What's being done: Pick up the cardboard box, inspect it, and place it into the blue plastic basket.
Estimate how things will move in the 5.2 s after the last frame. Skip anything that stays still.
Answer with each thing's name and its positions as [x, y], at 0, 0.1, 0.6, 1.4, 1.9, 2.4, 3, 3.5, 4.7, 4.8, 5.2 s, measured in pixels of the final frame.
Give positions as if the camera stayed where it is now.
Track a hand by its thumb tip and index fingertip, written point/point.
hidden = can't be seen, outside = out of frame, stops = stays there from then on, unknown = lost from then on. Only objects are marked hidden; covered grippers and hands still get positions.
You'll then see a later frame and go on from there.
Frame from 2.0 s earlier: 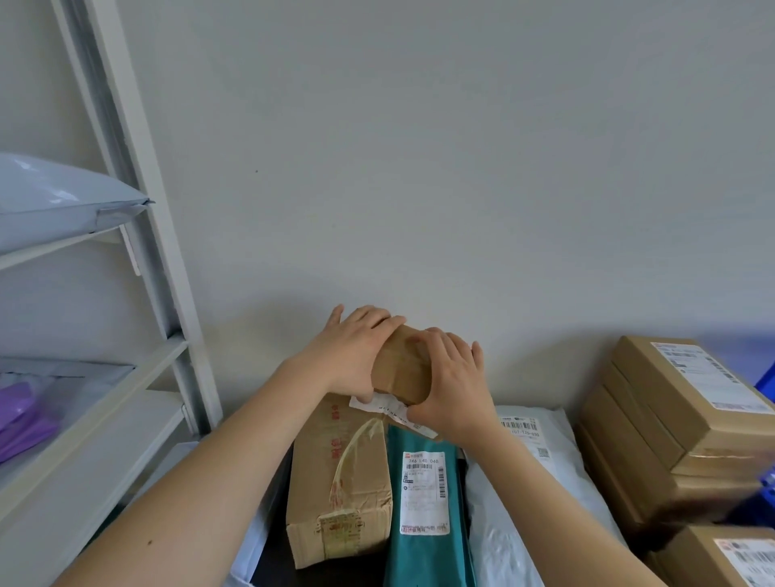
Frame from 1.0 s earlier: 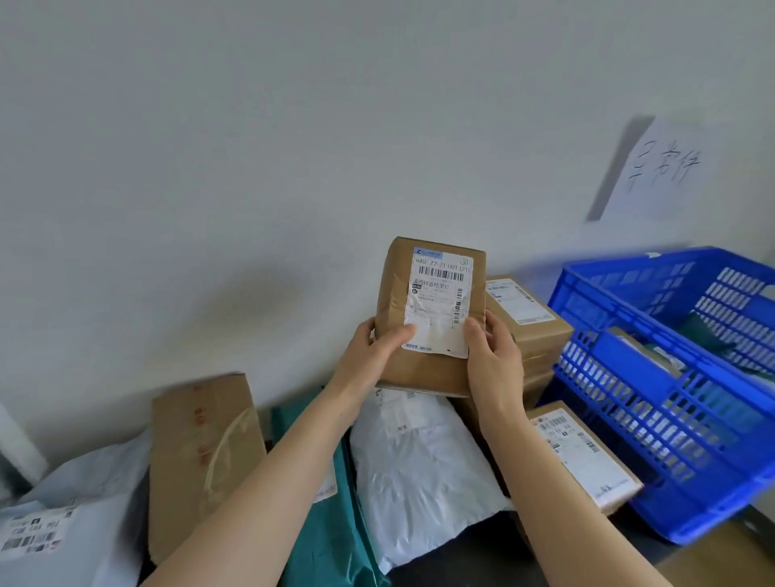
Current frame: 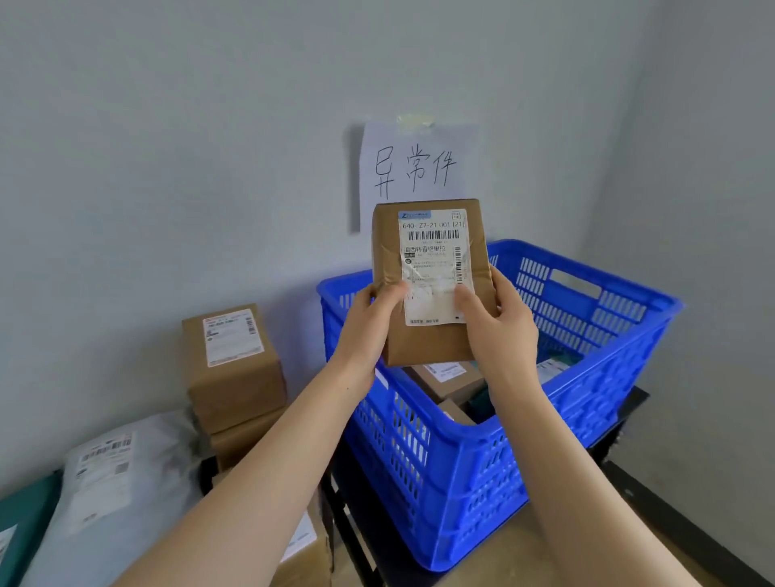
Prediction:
small cardboard box with white label: [432, 281] [453, 277] [444, 286] [390, 353] [389, 360] [389, 360] [389, 360] hidden hidden hidden hidden
left hand: [409, 281]/[407, 282] [424, 274]/[430, 278] [428, 280]/[435, 287] [379, 348]/[364, 342] [385, 299]/[382, 283] [323, 312]/[318, 292] outside outside outside outside outside
right hand: [463, 283]/[477, 260] [483, 277]/[496, 257] [462, 289]/[463, 281] [399, 347]/[393, 345] [413, 309]/[399, 306] [365, 299]/[336, 294] [62, 456]/[7, 450] outside outside outside outside

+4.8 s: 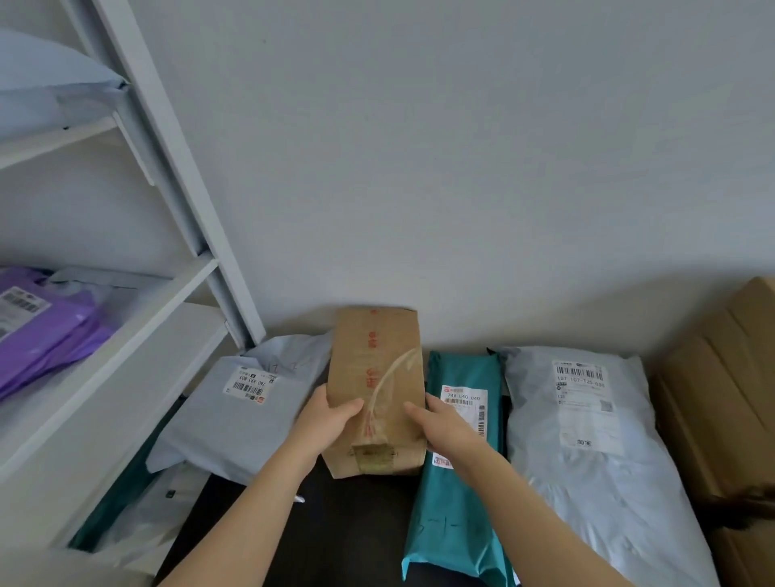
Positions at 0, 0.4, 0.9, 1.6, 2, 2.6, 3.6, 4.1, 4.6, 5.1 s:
long cardboard box with red-printed tape: [375, 390] [373, 392] [376, 382] [385, 380] [388, 369] [390, 366] [392, 389] [389, 385] [386, 376] [399, 362]
left hand: [362, 398]/[347, 385] [362, 377]/[349, 369] [347, 400]/[355, 376] [379, 391]/[348, 372] [389, 371]/[353, 347] [378, 357]/[346, 343] [321, 306]/[346, 331] [355, 345]/[362, 352] [348, 339]/[356, 344] [347, 343]/[356, 328]
right hand: [406, 405]/[405, 397] [400, 378]/[405, 365] [418, 365]/[426, 356] [407, 364]/[435, 351] [418, 346]/[421, 333] [421, 339]/[411, 344] [447, 318]/[427, 343] [422, 344]/[412, 350] [410, 333]/[406, 339] [459, 330]/[438, 328]

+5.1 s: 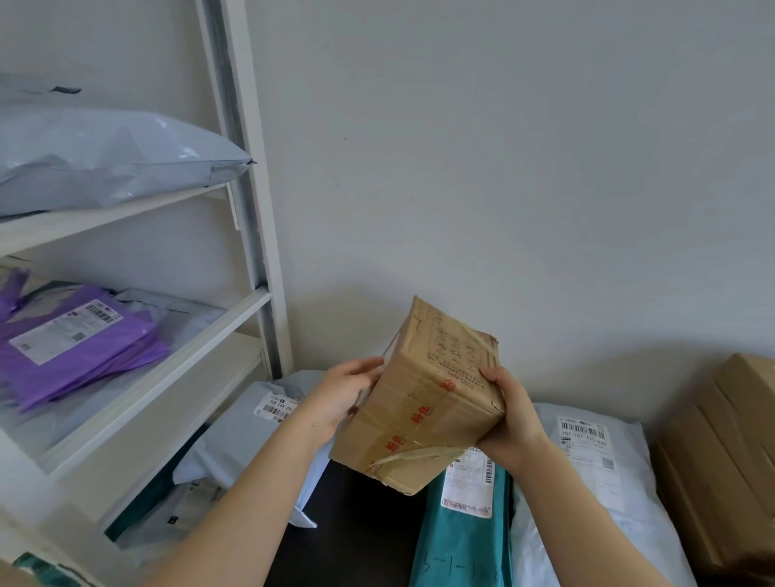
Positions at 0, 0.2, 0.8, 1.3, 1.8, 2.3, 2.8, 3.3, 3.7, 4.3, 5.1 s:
long cardboard box with red-printed tape: [420, 397] [422, 394] [403, 398] [401, 392] [402, 390] [394, 387] [396, 386] [406, 381] [387, 380] [384, 381] [400, 370]
left hand: [380, 372]/[387, 361] [391, 370]/[392, 368] [363, 379]/[325, 387] [372, 370]/[337, 362] [369, 366]/[331, 356] [346, 361]/[327, 361] [313, 332]/[332, 358] [345, 329]/[348, 355] [340, 333]/[353, 353] [353, 333]/[355, 346] [348, 320]/[364, 324]
right hand: [476, 370]/[458, 367] [485, 376]/[464, 369] [477, 394]/[463, 394] [484, 407]/[472, 413] [484, 407]/[472, 412] [464, 342]/[444, 377] [454, 355]/[448, 379] [477, 372]/[465, 393] [447, 364]/[452, 370] [440, 358]/[441, 377] [450, 309]/[425, 334]

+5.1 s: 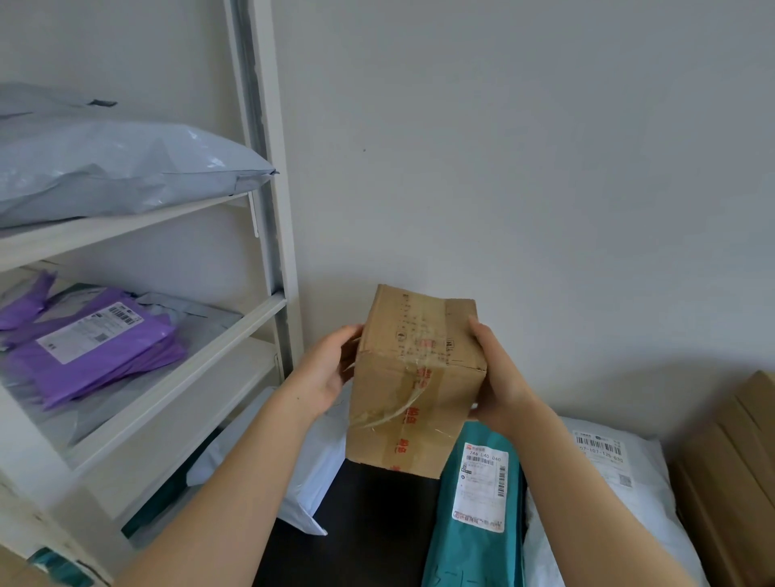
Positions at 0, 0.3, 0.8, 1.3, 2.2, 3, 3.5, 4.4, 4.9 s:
long cardboard box with red-printed tape: [414, 378] [429, 365] [438, 359] [432, 381] [414, 421] [403, 414] [408, 405] [422, 397] [537, 442]
left hand: [364, 327]/[380, 331] [400, 334]/[383, 309] [433, 340]/[382, 309] [383, 328]/[394, 373] [393, 396]/[380, 363] [371, 444]/[368, 378] [378, 437]/[368, 371] [424, 389]/[393, 350] [507, 411]/[474, 389]
right hand: [466, 318]/[439, 342] [495, 341]/[465, 346] [518, 359]/[490, 355] [494, 356]/[473, 366] [437, 401]/[428, 377] [412, 436]/[441, 376] [406, 416]/[444, 377] [446, 390]/[477, 360] [604, 433]/[620, 401]

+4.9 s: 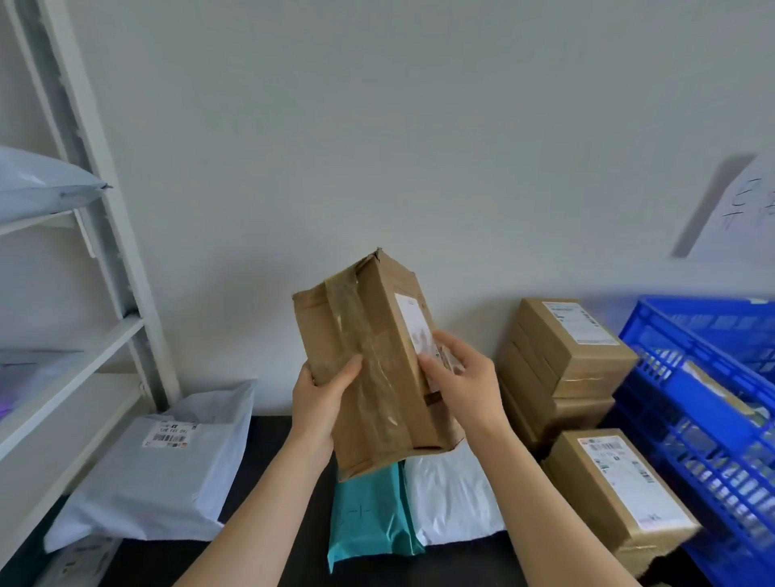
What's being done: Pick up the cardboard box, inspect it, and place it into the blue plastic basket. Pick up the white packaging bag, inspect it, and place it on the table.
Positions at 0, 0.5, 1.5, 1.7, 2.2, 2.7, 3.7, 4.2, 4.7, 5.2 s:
long cardboard box with red-printed tape: [377, 364] [570, 372] outside outside outside [771, 394] outside outside hidden hidden
left hand: [360, 355]/[337, 349] [550, 335]/[495, 333] outside outside outside/[744, 344] [739, 352]/[694, 340] outside/[757, 313] [682, 346]/[661, 333] [503, 436]/[478, 387] [341, 472]/[322, 424]
right hand: [419, 348]/[430, 327] [622, 348]/[626, 331] outside outside outside outside outside/[771, 317] [721, 346]/[684, 327] [544, 415]/[512, 401] [380, 444]/[352, 439]

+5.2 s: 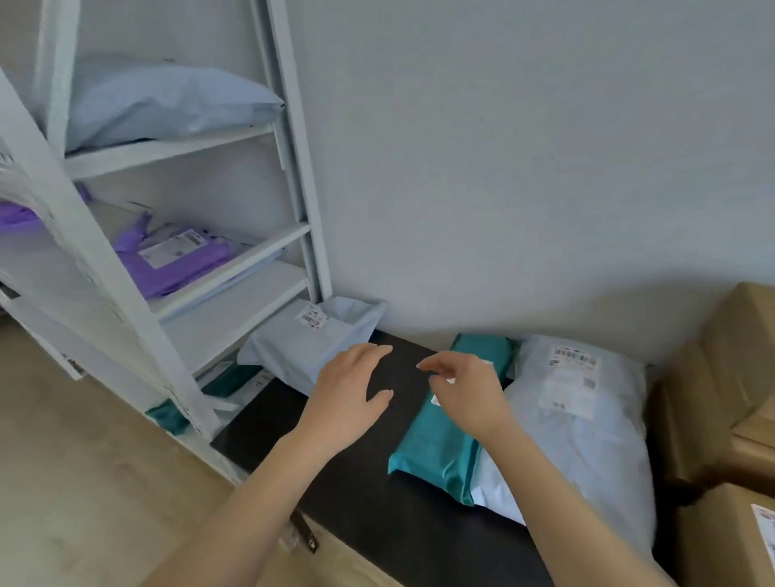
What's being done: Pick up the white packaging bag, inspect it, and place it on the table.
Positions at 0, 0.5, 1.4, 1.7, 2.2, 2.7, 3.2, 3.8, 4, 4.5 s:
small white packaging bag: [309, 339] [309, 339] [322, 345] [337, 340] [361, 328] [354, 342] [341, 331] [347, 300] [350, 305] [349, 311]
left hand: [392, 382]/[391, 337] [330, 339]/[333, 315] [309, 317]/[291, 299] [320, 306]/[310, 307] [332, 295]/[322, 305] [327, 309]/[320, 303] [300, 263]/[300, 278] [278, 231]/[280, 245] [284, 232]/[284, 246] [288, 255]/[289, 259]
right hand: [438, 375]/[415, 361] [373, 350]/[358, 343] [341, 329]/[346, 340] [360, 317]/[366, 323] [378, 313]/[410, 320] [372, 331]/[396, 325] [380, 271]/[393, 289] [414, 247]/[410, 270] [426, 245]/[418, 275] [416, 249]/[411, 274]

